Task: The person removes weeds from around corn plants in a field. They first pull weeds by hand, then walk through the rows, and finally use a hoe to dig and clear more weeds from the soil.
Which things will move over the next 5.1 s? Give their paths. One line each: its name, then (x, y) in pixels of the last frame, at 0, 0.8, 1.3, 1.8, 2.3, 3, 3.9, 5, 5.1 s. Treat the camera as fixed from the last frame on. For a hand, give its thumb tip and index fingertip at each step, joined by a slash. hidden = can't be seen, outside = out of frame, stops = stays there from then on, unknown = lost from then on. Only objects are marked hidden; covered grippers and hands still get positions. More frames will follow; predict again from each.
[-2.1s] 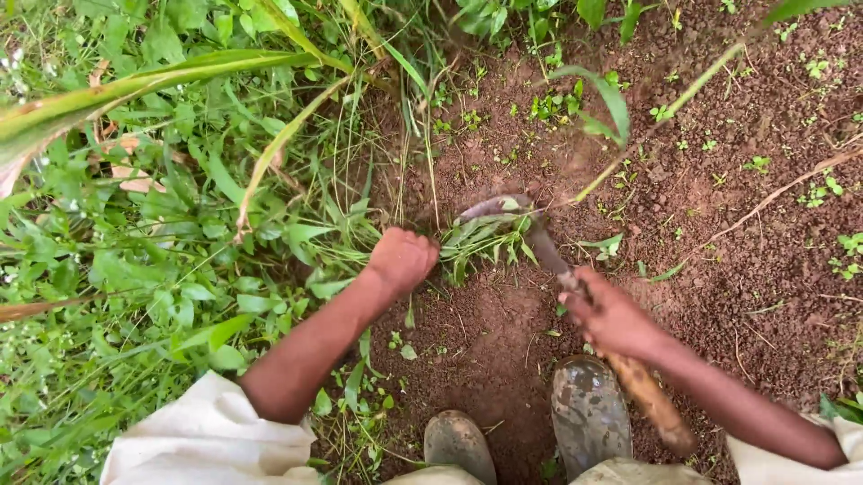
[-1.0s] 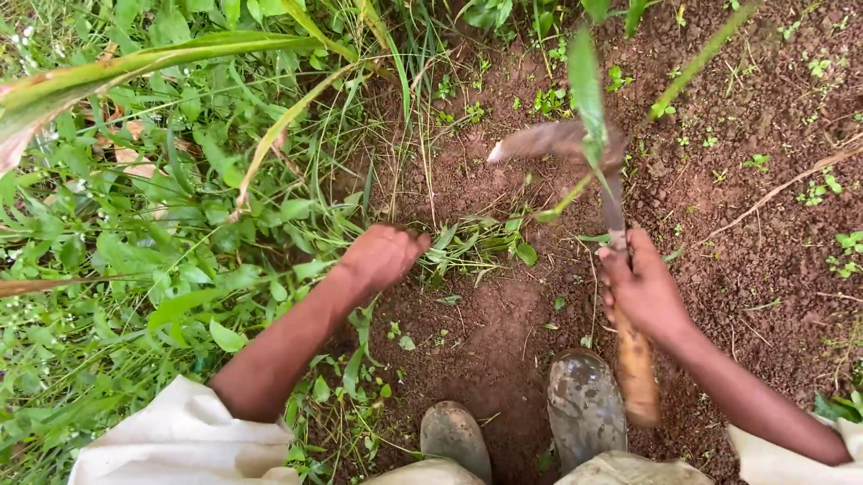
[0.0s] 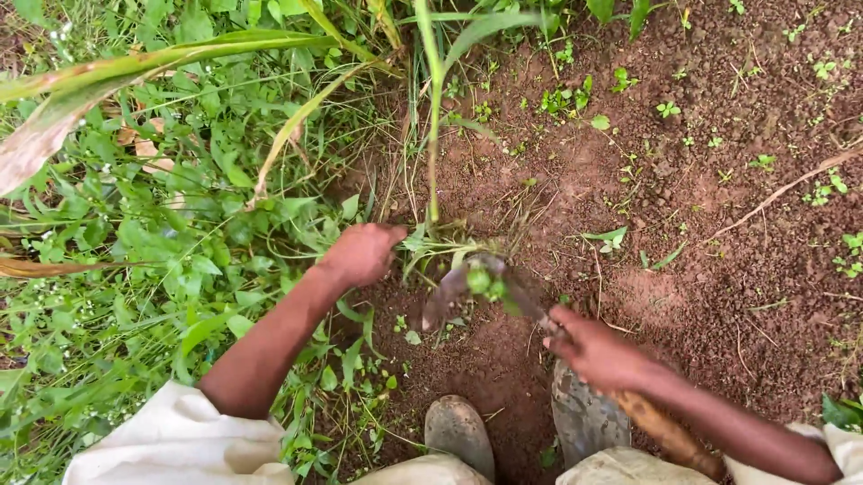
sickle with wooden handle: (537, 315) (622, 270) (515, 283) (533, 238) (540, 256) (567, 230) (482, 258) (437, 269) (445, 242)
bunch of leafy weeds with long stalk: (431, 245) (415, 244) (410, 249) (408, 233) (443, 199) (429, 187) (320, 222) (155, 288) (153, 292)
left hand: (387, 255)/(398, 248) (386, 265)/(388, 262) (384, 274)/(376, 280) (375, 262)/(381, 250) (414, 235)/(421, 213) (379, 236)/(390, 216) (262, 291)/(261, 284) (69, 377)/(74, 390) (65, 381)/(61, 389)
right hand: (569, 343)/(558, 328) (648, 324)/(634, 304) (534, 313)/(529, 304) (535, 270)/(532, 261) (554, 287)/(545, 272) (574, 263)/(567, 249) (500, 294)/(492, 282) (451, 299)/(449, 292) (456, 276)/(453, 267)

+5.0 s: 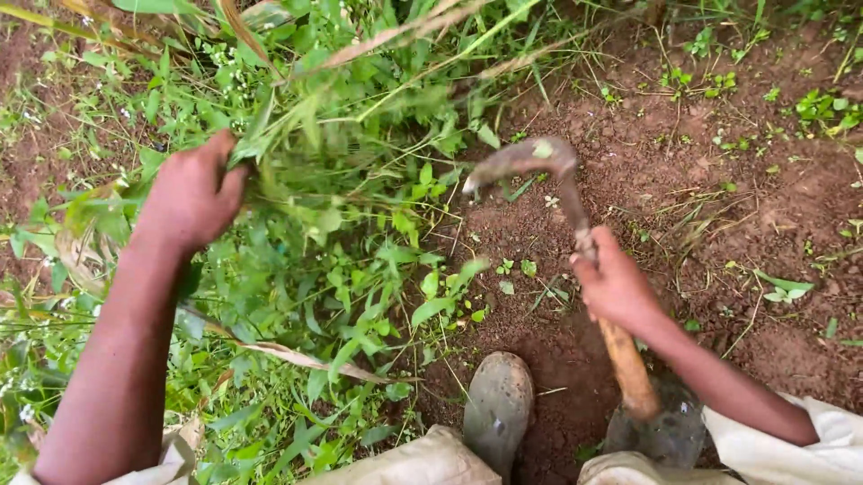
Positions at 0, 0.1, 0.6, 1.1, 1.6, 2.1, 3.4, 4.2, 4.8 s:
sickle with wooden handle: (578, 226) (607, 203) (677, 199) (807, 219) (853, 260) (769, 189) (709, 167) (770, 176) (814, 167)
bunch of leafy weeds with long stalk: (303, 124) (299, 127) (250, 176) (329, 69) stops
small bunch of thin grass and roots: hidden hidden hidden hidden hidden (592, 61) (568, 91) (586, 140) (629, 146)
left hand: (234, 168)/(235, 182) (227, 170)/(221, 175) (202, 226)/(146, 206) (520, 145)/(494, 139) (622, 191)/(634, 139) (572, 91)/(573, 20) (557, 138)/(558, 121) (567, 157)/(553, 166) (608, 159)/(601, 159)
right hand: (578, 262)/(578, 255) (600, 242)/(600, 232) (662, 240)/(665, 223) (768, 253)/(787, 249) (814, 297)/(822, 285) (754, 236)/(755, 213) (699, 201)/(700, 186) (749, 212)/(749, 195) (785, 201)/(779, 191)

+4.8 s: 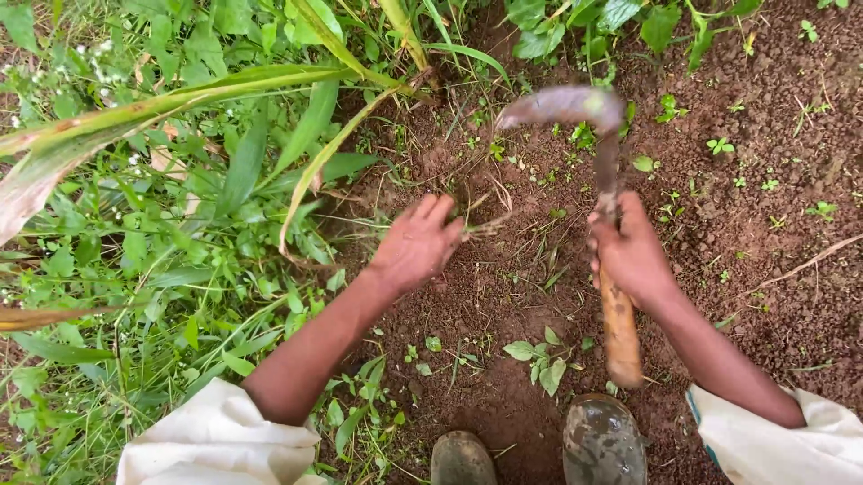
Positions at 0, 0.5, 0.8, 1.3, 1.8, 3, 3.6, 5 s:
sickle with wooden handle: (607, 191) (613, 193) (631, 173) (607, 207) (588, 232) (578, 230) (548, 220) (584, 298)
small bunch of thin grass and roots: (465, 218) (467, 193) (434, 174) (431, 168) (424, 166) (423, 171) (404, 181) (408, 274)
left hand: (451, 238)/(449, 237) (457, 218)/(464, 225) (427, 187)/(435, 198) (428, 183)/(431, 187) (423, 186)/(433, 191) (420, 183)/(426, 185) (407, 198)/(419, 210) (455, 305)/(465, 275)
right hand: (599, 226)/(594, 217) (601, 235)/(597, 224) (609, 218)/(609, 200) (610, 246)/(606, 232) (602, 275)/(597, 260) (578, 267)/(574, 250) (554, 259)/(549, 243) (599, 346)/(589, 325)

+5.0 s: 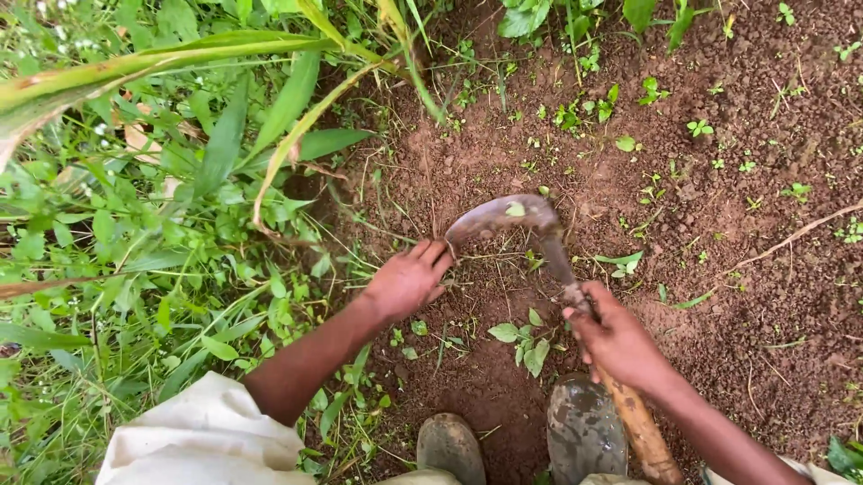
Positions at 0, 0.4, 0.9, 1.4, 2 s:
sickle with wooden handle: (565, 278) (564, 297) (606, 268) (657, 259) (657, 251)
small bunch of thin grass and roots: (391, 256) (390, 254) (395, 254) (409, 254) (384, 235)
left hand: (439, 287)/(449, 257) (429, 274)/(461, 251) (462, 301)/(479, 259) (469, 295)/(489, 281) (398, 248)/(396, 232)
right hand: (580, 323)/(571, 304) (578, 337)/(570, 327) (609, 310)/(605, 298) (656, 294)/(653, 291) (651, 289)/(648, 281)

